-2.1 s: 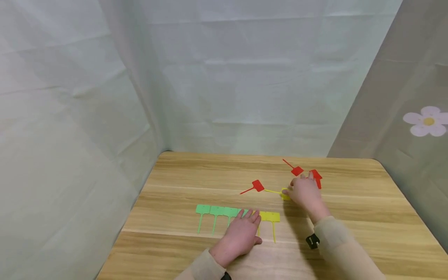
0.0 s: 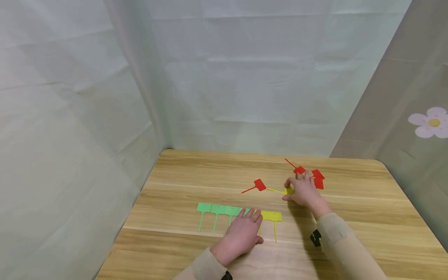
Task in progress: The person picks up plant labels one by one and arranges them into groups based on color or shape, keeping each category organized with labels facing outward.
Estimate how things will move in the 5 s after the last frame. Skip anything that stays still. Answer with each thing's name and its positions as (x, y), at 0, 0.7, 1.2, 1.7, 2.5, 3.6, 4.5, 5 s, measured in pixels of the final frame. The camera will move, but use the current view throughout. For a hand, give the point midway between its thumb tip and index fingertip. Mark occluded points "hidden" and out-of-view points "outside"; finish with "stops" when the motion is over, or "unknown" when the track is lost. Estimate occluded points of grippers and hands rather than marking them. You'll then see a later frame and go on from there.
yellow plant label: (288, 191) (288, 190) (288, 194) (286, 196) hidden hidden (270, 185) (289, 202)
right hand: (278, 194) (280, 194) (286, 202) (290, 203) (262, 197) (264, 194) (274, 201) (294, 225)

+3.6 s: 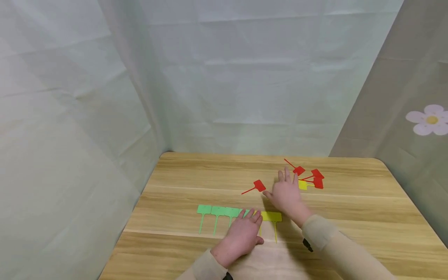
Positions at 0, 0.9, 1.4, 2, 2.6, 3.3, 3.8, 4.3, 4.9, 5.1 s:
yellow plant label: hidden (269, 185) (289, 202) (288, 216) stops
right hand: (263, 195) (274, 201) (294, 225) (294, 240) (289, 241) (286, 242) (284, 243) (283, 241) (300, 184) (301, 182)

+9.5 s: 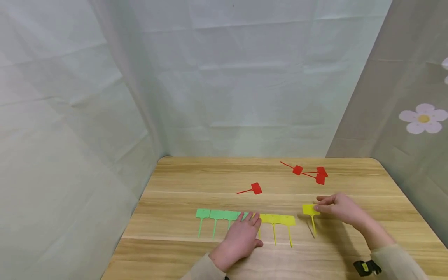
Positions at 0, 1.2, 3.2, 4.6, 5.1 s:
yellow plant label: (310, 209) (302, 221) (302, 222) hidden hidden
right hand: (308, 209) (302, 222) (302, 222) (249, 187) (249, 189)

